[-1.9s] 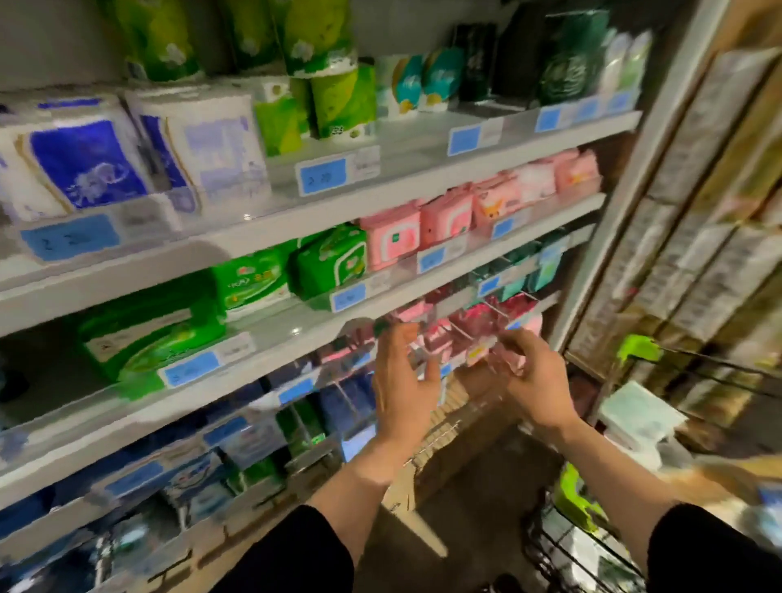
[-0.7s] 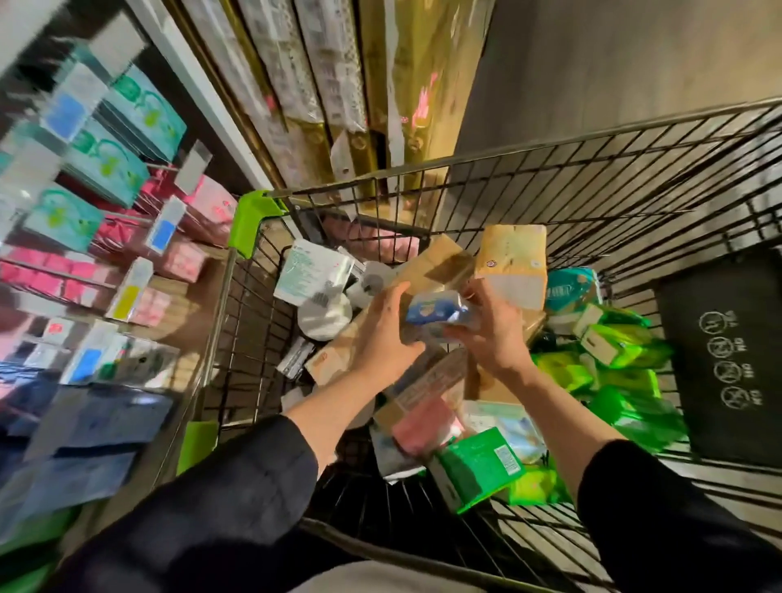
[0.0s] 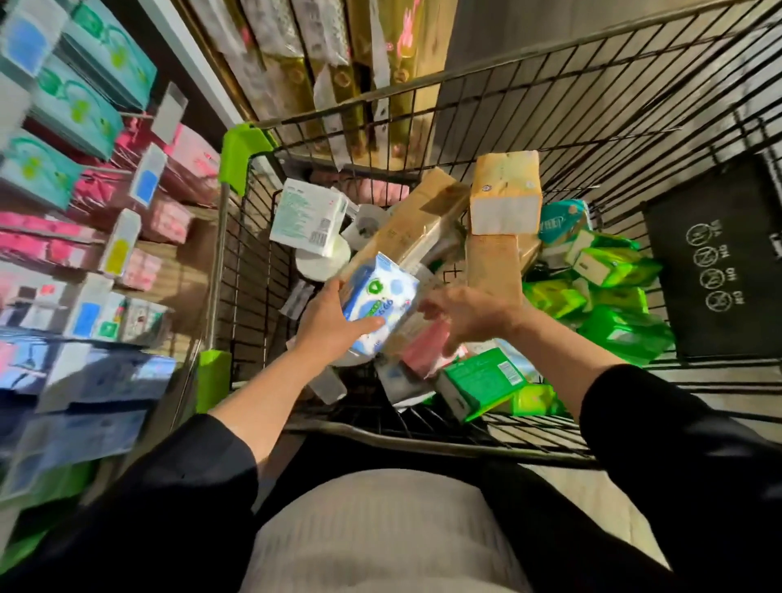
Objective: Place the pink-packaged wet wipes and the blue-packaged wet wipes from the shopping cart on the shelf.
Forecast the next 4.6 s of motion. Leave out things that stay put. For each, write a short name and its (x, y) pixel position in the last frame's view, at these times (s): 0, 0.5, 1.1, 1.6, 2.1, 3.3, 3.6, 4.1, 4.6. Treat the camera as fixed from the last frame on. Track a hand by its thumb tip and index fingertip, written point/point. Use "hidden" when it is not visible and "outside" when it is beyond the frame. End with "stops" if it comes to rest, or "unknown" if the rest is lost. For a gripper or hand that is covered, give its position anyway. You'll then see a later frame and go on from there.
blue and white wet wipes pack: (380, 303) (306, 299) outside outside outside outside outside hidden hidden
pink wet wipes pack: (426, 346) (404, 326) outside outside outside outside outside stops
left hand: (389, 322)/(351, 296) (319, 310)/(268, 287) outside outside outside outside outside unknown
right hand: (436, 350)/(421, 312) (398, 317)/(402, 285) outside outside outside outside outside unknown

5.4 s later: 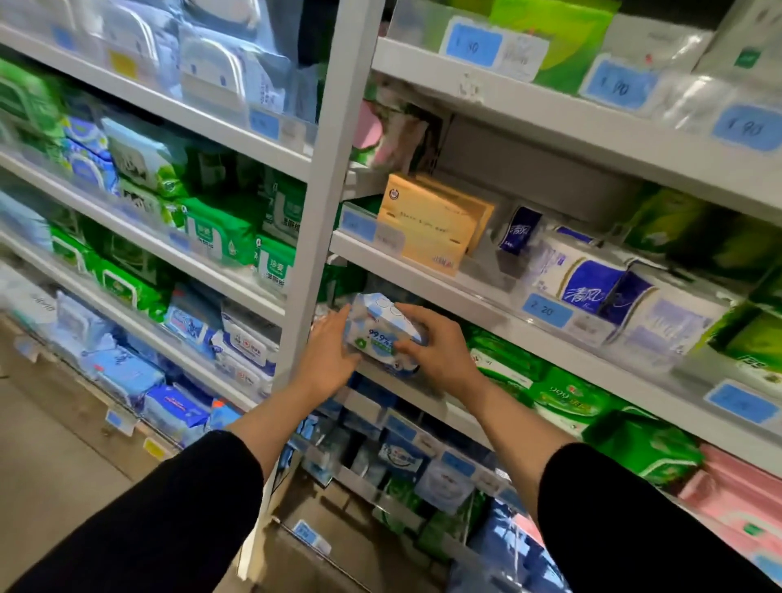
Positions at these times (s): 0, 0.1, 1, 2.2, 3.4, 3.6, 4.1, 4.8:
blue and white wet wipes pack: (382, 331) (380, 326) (385, 327) (414, 315) (440, 359) (439, 357) (466, 375) (431, 342)
left hand: (356, 354)/(353, 306) (368, 358)/(349, 303) (385, 338)/(356, 318) (375, 330)/(351, 319) (375, 325)/(359, 314) (376, 320)/(366, 317) (406, 339)/(397, 324) (352, 304)/(347, 307)
right hand: (395, 345)/(395, 310) (390, 334)/(391, 306) (386, 357)/(402, 339) (419, 328)/(430, 324) (440, 377)/(454, 370) (442, 373)/(454, 366) (465, 397)/(483, 389) (435, 363)/(448, 348)

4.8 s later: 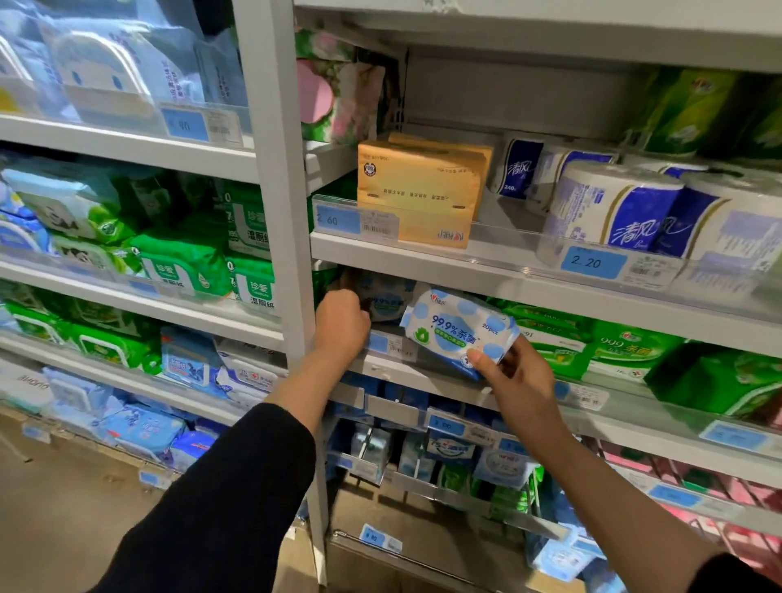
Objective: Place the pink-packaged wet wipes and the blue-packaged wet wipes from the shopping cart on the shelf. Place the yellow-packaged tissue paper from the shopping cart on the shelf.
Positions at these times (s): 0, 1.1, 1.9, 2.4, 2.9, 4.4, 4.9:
blue and white wet wipes pack: (458, 330) (377, 324) hidden hidden hidden hidden hidden
left hand: (354, 306)/(351, 311) (387, 380)/(363, 332) outside outside outside outside unknown
right hand: (469, 353)/(479, 332) (415, 335)/(424, 330) outside outside outside unknown

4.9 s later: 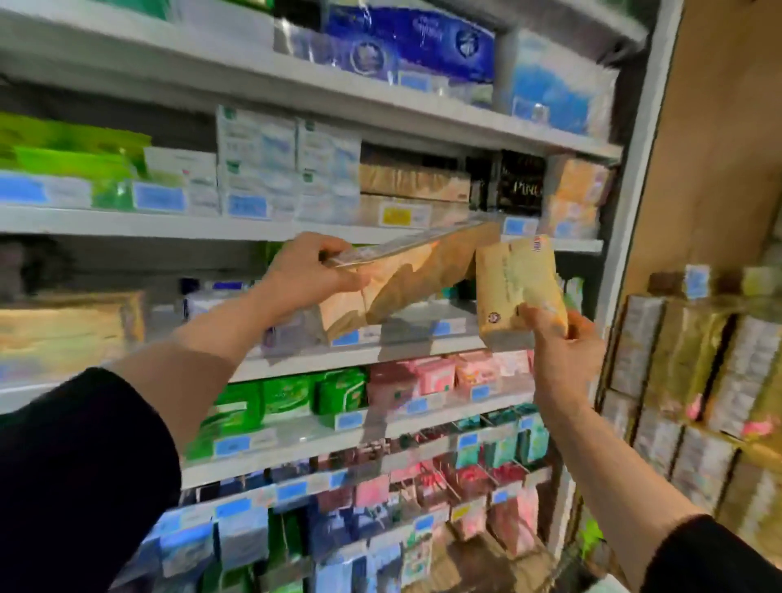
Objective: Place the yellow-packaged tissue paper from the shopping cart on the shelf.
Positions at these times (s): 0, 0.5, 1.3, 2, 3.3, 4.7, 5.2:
yellow tissue pack: (519, 286) (509, 199) (509, 213) (491, 206) (501, 223) (200, 301) (112, 347)
long gold tissue pack: (409, 276) (419, 175) (427, 194) (430, 212) (416, 210) (416, 210) hidden
left hand: (379, 282)/(363, 265) (391, 165)/(385, 153) (408, 179)/(406, 166) (394, 190)/(411, 181) (484, 217)/(476, 196) (179, 325)/(157, 285) (72, 362)/(54, 315)
right hand: (523, 308)/(543, 307) (514, 204)/(529, 208) (513, 219)/(526, 218) (494, 216)/(503, 218) (524, 232)/(536, 233) (236, 294)/(237, 267) (133, 368)/(137, 315)

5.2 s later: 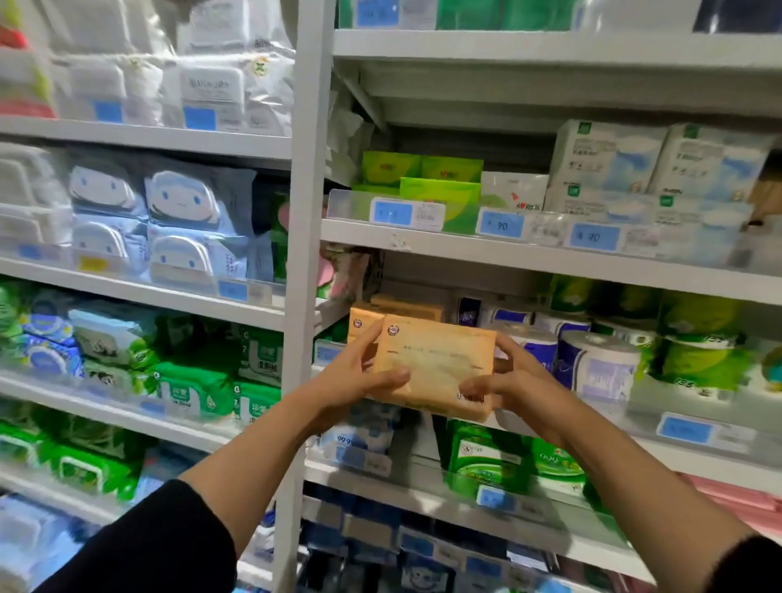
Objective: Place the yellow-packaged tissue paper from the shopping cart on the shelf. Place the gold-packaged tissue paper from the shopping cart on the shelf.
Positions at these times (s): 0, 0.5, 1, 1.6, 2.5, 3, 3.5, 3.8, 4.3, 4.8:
yellow tissue pack: (434, 366) (416, 321) (405, 320) (391, 344) hidden hidden hidden hidden hidden hidden
left hand: (416, 379)/(399, 325) (360, 385)/(353, 332) (358, 397)/(354, 331) (360, 401)/(353, 331) outside unknown
right hand: (459, 400)/(462, 340) (429, 354)/(446, 298) (415, 346)/(434, 294) (411, 350)/(418, 313) outside unknown

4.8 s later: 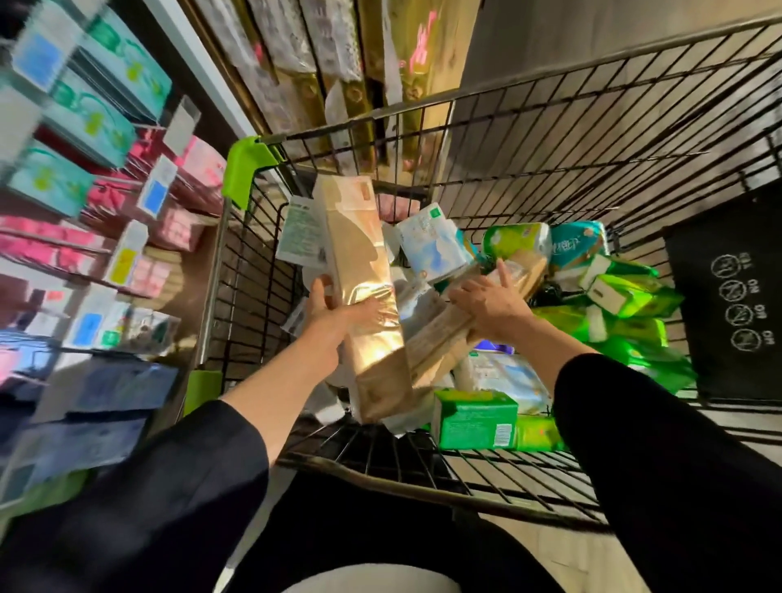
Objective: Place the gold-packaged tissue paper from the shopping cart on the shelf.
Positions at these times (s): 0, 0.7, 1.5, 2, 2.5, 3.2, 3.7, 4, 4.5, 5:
long gold tissue pack: (364, 300) (34, 300) hidden hidden hidden hidden hidden hidden hidden hidden
long gold tissue pack: (462, 320) (412, 187) hidden hidden hidden hidden hidden hidden hidden hidden
left hand: (380, 303)/(320, 281) (52, 349)/outside unknown
right hand: (467, 335)/(447, 295) (409, 193)/(444, 151) unknown

